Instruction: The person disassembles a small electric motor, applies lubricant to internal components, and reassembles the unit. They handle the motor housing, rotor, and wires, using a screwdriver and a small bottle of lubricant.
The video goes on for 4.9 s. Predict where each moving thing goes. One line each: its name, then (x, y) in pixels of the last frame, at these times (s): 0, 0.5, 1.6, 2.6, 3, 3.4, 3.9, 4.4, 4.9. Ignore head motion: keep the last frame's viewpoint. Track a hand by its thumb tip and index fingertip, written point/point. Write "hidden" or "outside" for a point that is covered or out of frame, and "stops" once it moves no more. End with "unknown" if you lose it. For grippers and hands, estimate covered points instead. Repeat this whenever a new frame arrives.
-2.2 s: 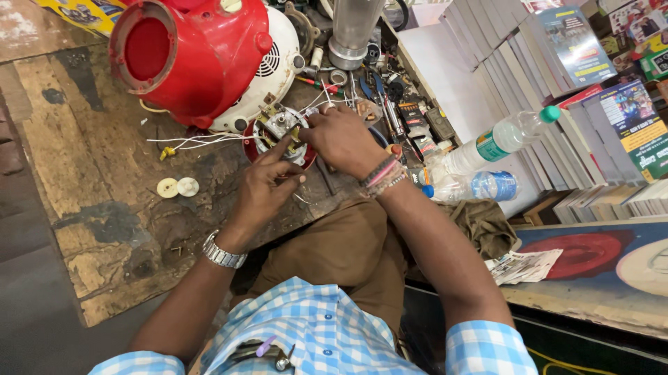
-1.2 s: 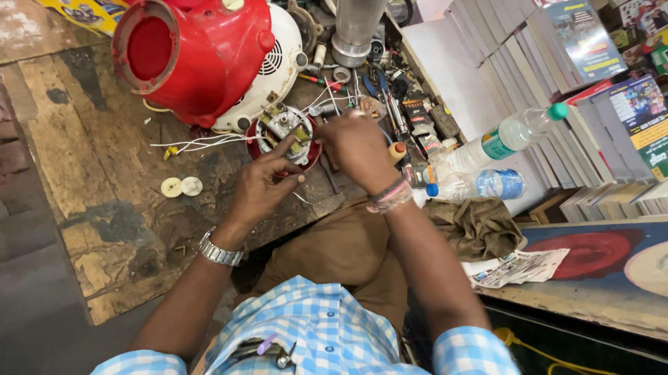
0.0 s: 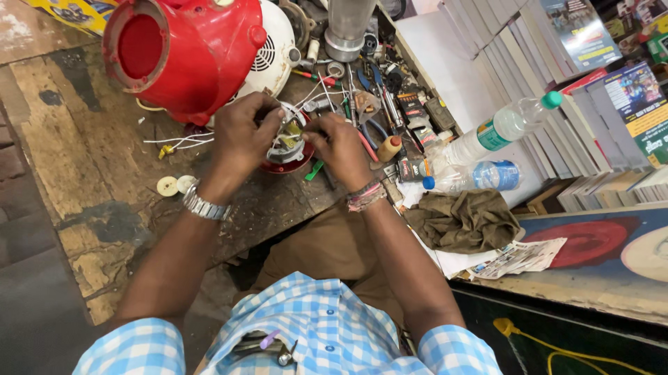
left hand: (282, 109)/(277, 106) (293, 143)/(285, 123) (292, 141)/(289, 132) stops
right hand: (305, 136)/(310, 131) (301, 137)/(301, 129) (312, 136)/(311, 130) (309, 137)/(310, 139) (310, 139)/(306, 130) (310, 136)/(313, 136) (310, 140)/(308, 133) (313, 139)/(302, 129) (325, 121)/(328, 115)

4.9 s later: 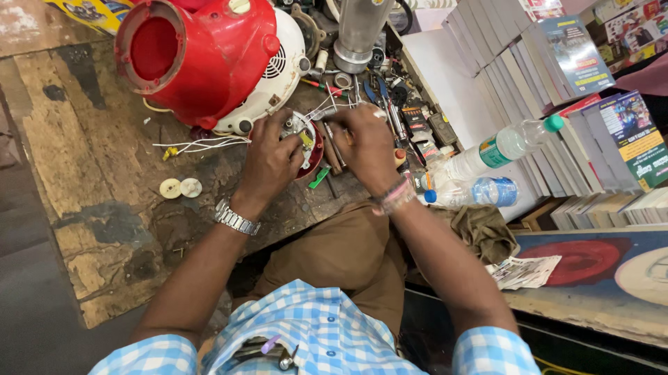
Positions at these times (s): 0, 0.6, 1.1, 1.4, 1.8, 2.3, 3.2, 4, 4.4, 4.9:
right hand: (331, 131)/(334, 124) (308, 135)/(315, 151) (312, 142)/(310, 141) (313, 145)/(310, 144) (310, 144)/(308, 140) (320, 147)/(310, 136) (315, 141)/(318, 148) (326, 146)/(325, 140) (317, 137)/(318, 149) (312, 144)/(316, 149)

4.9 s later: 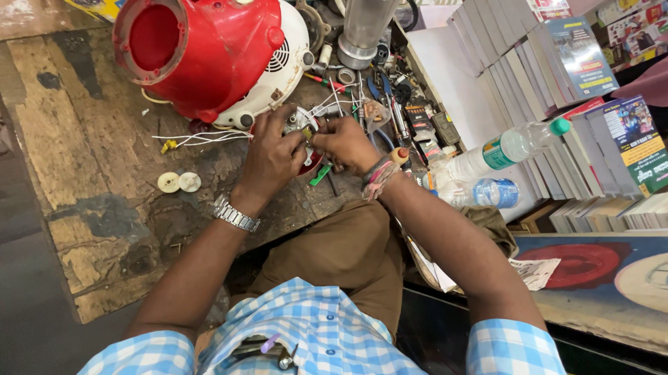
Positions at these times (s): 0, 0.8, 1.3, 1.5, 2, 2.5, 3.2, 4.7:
right hand: (314, 140)/(317, 145) (320, 127)/(320, 143) (315, 144)/(319, 141) (322, 153)/(315, 142) (323, 139)/(325, 153) (316, 142)/(317, 142) (318, 132)/(322, 147) (324, 146)/(313, 137)

